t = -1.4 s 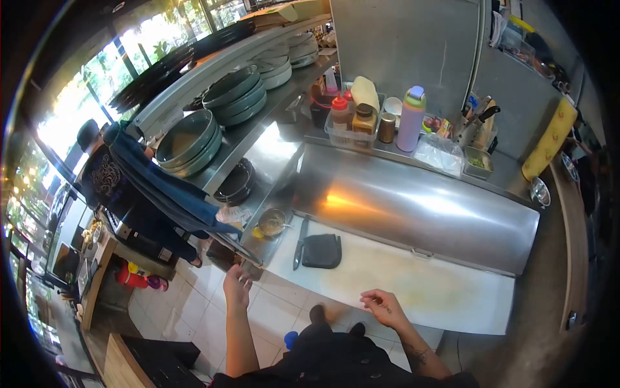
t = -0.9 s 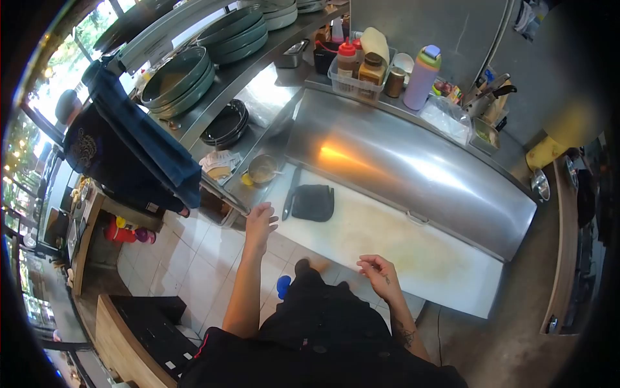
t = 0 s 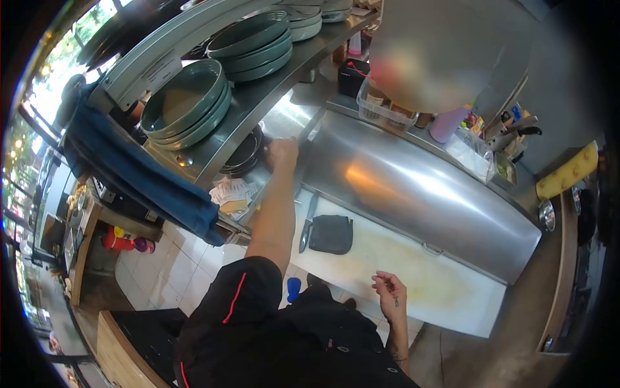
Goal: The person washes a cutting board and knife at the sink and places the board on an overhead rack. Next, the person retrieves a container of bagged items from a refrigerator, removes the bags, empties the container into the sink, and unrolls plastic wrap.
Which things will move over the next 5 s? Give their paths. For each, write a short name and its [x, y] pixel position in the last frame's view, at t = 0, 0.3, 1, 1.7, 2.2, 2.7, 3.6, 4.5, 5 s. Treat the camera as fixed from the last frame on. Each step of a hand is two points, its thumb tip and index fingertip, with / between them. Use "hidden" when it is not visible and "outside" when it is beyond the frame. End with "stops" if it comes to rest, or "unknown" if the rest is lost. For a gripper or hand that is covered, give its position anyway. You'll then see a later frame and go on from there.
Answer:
roll of plastic wrap: hidden [315, 171] [327, 296] [250, 333] [234, 335] [250, 326] [248, 330] [322, 332] [316, 314]
clear sheet of plastic wrap: hidden hidden [311, 299] [206, 333] [186, 347] [192, 336] [191, 335] [198, 329] [199, 331]
left hand: [290, 136]/[282, 146] [322, 193]/[320, 202] [309, 307]/[305, 307] [171, 329]/[181, 328] [141, 345]/[147, 340] [141, 336]/[147, 333] [140, 331]/[147, 326] [162, 333]/[166, 330] [172, 325]/[178, 326]
right hand: [378, 280]/[378, 274] [385, 260]/[378, 254] [322, 316]/[329, 297] [242, 331]/[243, 320] [223, 329]/[225, 318] [240, 318]/[248, 305] [241, 323]/[250, 308] [320, 319]/[319, 315] [316, 318]/[313, 315]

